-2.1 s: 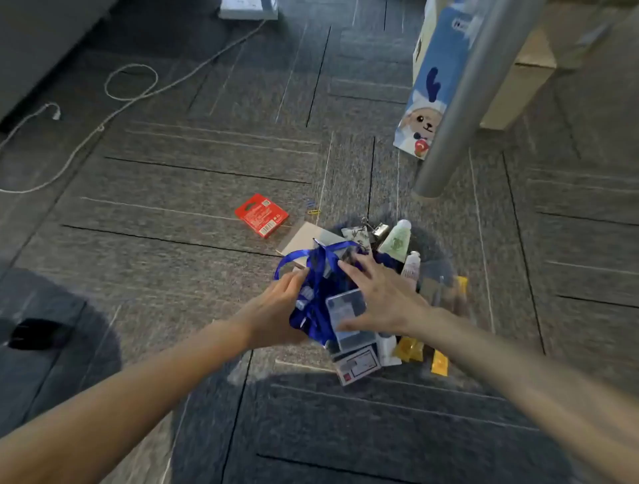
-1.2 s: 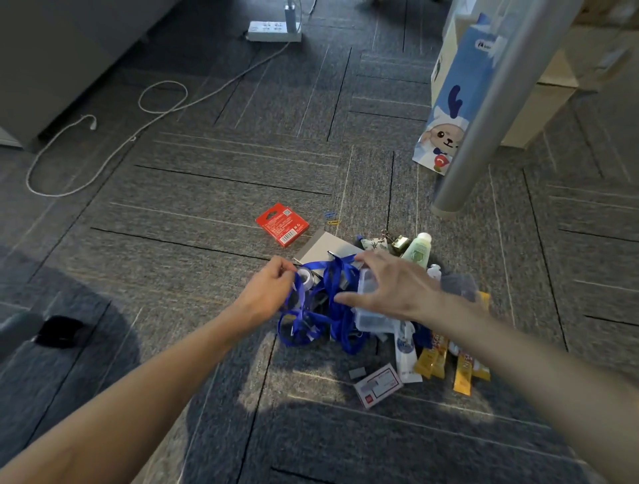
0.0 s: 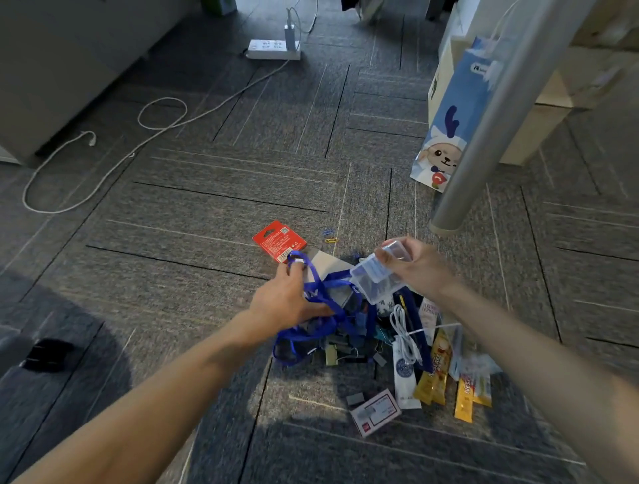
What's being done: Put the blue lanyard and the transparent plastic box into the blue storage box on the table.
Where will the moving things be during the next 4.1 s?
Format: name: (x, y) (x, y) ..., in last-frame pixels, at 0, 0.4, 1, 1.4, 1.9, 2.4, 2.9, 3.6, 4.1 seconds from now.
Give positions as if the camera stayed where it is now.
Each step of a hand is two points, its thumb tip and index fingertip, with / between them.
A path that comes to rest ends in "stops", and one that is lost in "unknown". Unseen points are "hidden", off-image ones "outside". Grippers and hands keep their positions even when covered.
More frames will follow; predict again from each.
blue lanyard: (321, 309) (325, 312) (261, 323) (259, 333) (295, 220) hidden hidden hidden hidden
transparent plastic box: (380, 272) (381, 268) (327, 288) (364, 252) (471, 47) hidden hidden hidden hidden
small brown notebook: (330, 273) (330, 273) (314, 270) (352, 230) (415, 47) hidden hidden hidden hidden
left hand: (335, 310)/(302, 271) (315, 301)/(320, 302) (259, 277)/(253, 291) (255, 304)/(260, 309) (314, 111)/(310, 135) unknown
right hand: (376, 251)/(380, 249) (375, 247)/(380, 244) (317, 277)/(342, 277) (360, 241)/(362, 244) outside/(441, 68) unknown

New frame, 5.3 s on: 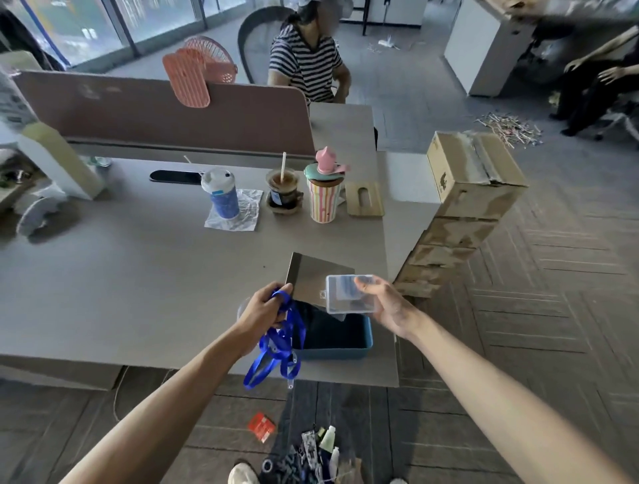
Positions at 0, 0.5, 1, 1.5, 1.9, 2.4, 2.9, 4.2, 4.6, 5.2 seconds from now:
blue lanyard: (279, 342) (266, 350) (261, 348) (258, 354) (263, 356) (270, 357) (274, 345) (275, 252) (327, 288) (332, 316)
transparent plastic box: (349, 294) (352, 307) (337, 317) (324, 321) (329, 320) (341, 320) (343, 310) (330, 332) (330, 332) hidden
small brown notebook: (318, 280) (327, 305) (310, 325) (310, 325) (310, 325) (310, 325) hidden hidden hidden hidden
left hand: (290, 288)/(291, 301) (263, 314)/(280, 315) (269, 302)/(279, 307) (263, 311)/(275, 314) (266, 314)/(279, 314) (300, 307)/(297, 314) (287, 300)/(305, 300) (269, 202)/(267, 209) (314, 262)/(316, 266) (312, 316)/(325, 299)
right hand: (351, 283)/(348, 285) (349, 296)/(356, 289) (335, 312)/(338, 298) (324, 318)/(327, 308) (334, 316)/(339, 308) (349, 320)/(348, 310) (354, 311)/(350, 295) (291, 272)/(291, 277) (335, 282)/(334, 286) (352, 313)/(341, 298)

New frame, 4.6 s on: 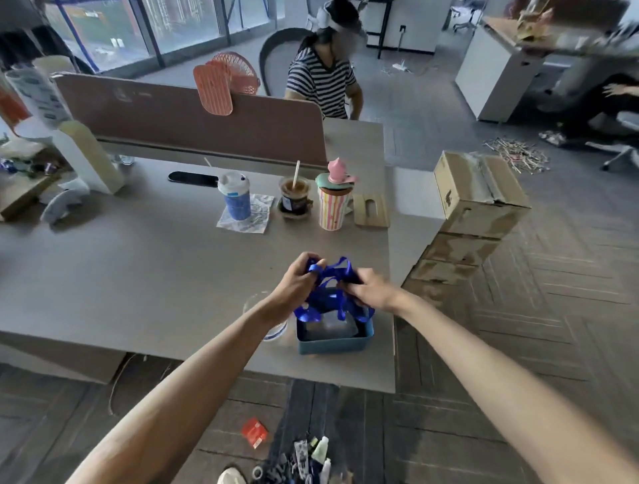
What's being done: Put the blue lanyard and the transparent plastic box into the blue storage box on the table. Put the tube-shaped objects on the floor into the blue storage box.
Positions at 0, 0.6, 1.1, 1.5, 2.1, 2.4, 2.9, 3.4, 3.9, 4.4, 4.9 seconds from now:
blue lanyard: (332, 289) (334, 319) stops
pale green tube: (321, 450) (321, 450) (321, 450) (321, 450) (321, 450) (321, 450) (321, 450) (320, 444) (319, 463) (317, 464) outside
black-and-white patterned tube: (302, 456) (302, 456) (302, 456) (302, 456) (302, 456) (302, 456) (304, 461) (307, 456) (284, 471) outside hidden
left hand: (322, 262)/(323, 266) (316, 316)/(329, 300) (311, 321)/(318, 315) (289, 440)/(291, 423) outside outside (307, 459)/(294, 450) (309, 467)/(299, 459) (290, 472)/(289, 468) outside outside
right hand: (340, 283)/(339, 285) (354, 315)/(344, 301) (366, 326)/(357, 316) (347, 418)/(336, 409) outside outside outside (315, 451)/(327, 444) (322, 468)/(328, 463) (319, 471)/(317, 462) outside

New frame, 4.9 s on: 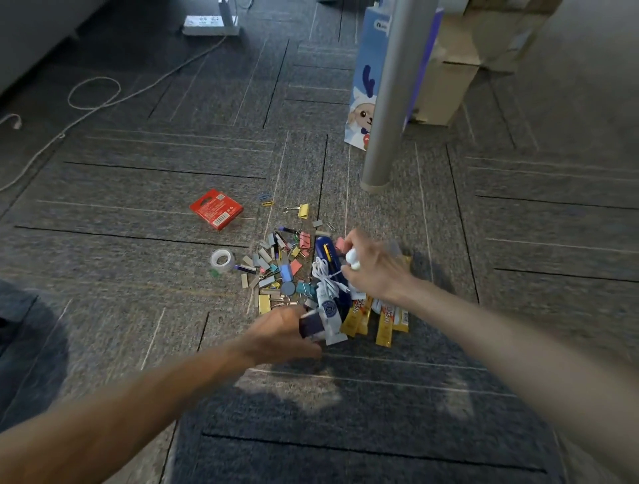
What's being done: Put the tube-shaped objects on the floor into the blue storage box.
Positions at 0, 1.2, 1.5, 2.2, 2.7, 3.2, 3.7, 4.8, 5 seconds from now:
pale green tube: (353, 258) (396, 285) (387, 273) (404, 185) hidden hidden hidden hidden hidden
slim white tube: hidden (366, 272) (358, 252) (376, 174) hidden hidden hidden hidden hidden
black-and-white patterned tube: hidden (314, 290) (302, 272) (278, 191) hidden hidden hidden hidden hidden
small red-and-white staple box: (313, 323) (321, 290) (313, 261) (293, 184) hidden hidden hidden hidden hidden
left hand: (318, 345)/(306, 328) (339, 280)/(333, 289) (328, 255)/(323, 262) (311, 180)/(307, 184) unknown
right hand: (348, 266)/(347, 248) (361, 267)/(372, 266) (355, 251)/(356, 245) (366, 182)/(365, 163) unknown

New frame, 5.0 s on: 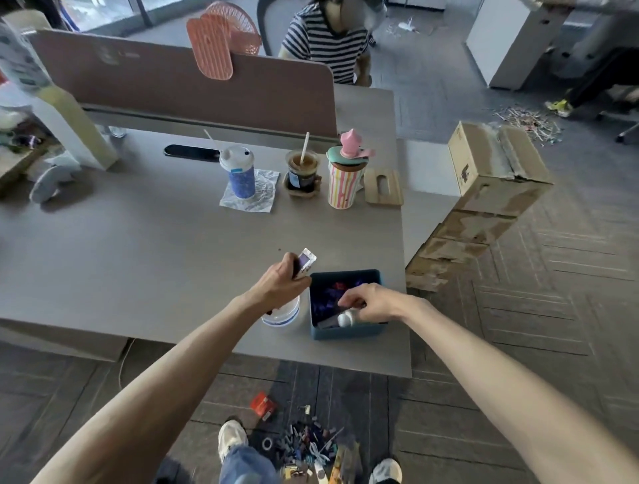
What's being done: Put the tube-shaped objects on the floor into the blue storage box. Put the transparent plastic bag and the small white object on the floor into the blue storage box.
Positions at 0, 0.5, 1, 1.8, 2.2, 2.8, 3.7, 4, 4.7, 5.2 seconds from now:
small red-and-white staple box: (304, 262) (359, 275) (358, 283) (355, 298) hidden hidden hidden hidden hidden hidden
white tube with round blue logo: (322, 476) (322, 476) (322, 476) (322, 476) (322, 476) (322, 476) (322, 476) (322, 476) outside (308, 452)
coiled white cable: (320, 456) (320, 456) (320, 456) (320, 456) (320, 456) (320, 456) (326, 455) (318, 452) (310, 453) (304, 453)
transparent plastic bag: (347, 461) (347, 461) (347, 461) (347, 461) (347, 461) (347, 457) (347, 452) (348, 456) (344, 462) (330, 466)
left hand: (306, 277)/(295, 272) (358, 295)/(356, 263) (346, 308)/(345, 296) (326, 340)/(326, 320) (285, 430)/(291, 400) outside (321, 461)/(326, 451) (317, 456)/(315, 448) (321, 483)/(326, 468) (307, 461)/(304, 460)
right hand: (348, 319)/(338, 306) (379, 268)/(375, 268) (379, 298)/(371, 287) (384, 325)/(372, 314) (353, 414)/(342, 396) outside/(327, 477) (336, 460)/(351, 438) (339, 469)/(356, 442) (343, 468)/(348, 461) (330, 469)/(335, 460)

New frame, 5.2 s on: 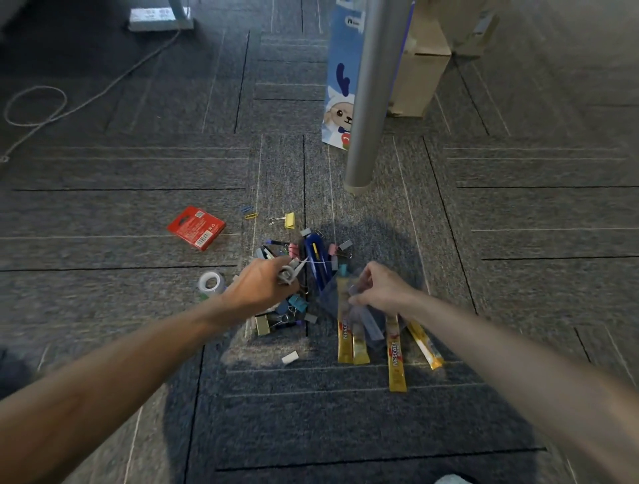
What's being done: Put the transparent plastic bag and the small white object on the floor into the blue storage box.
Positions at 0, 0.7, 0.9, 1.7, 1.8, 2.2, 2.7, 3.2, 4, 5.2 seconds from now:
white tube with round blue logo: (297, 269) (259, 118) hidden hidden hidden hidden hidden hidden hidden hidden
coiled white cable: (288, 272) (229, 139) hidden hidden hidden hidden hidden hidden hidden hidden
transparent plastic bag: (349, 304) (420, 111) hidden hidden hidden hidden hidden hidden hidden hidden
left hand: (298, 282)/(291, 283) (294, 133)/(303, 135) unknown
right hand: (350, 299)/(358, 283) (421, 101)/(412, 102) unknown

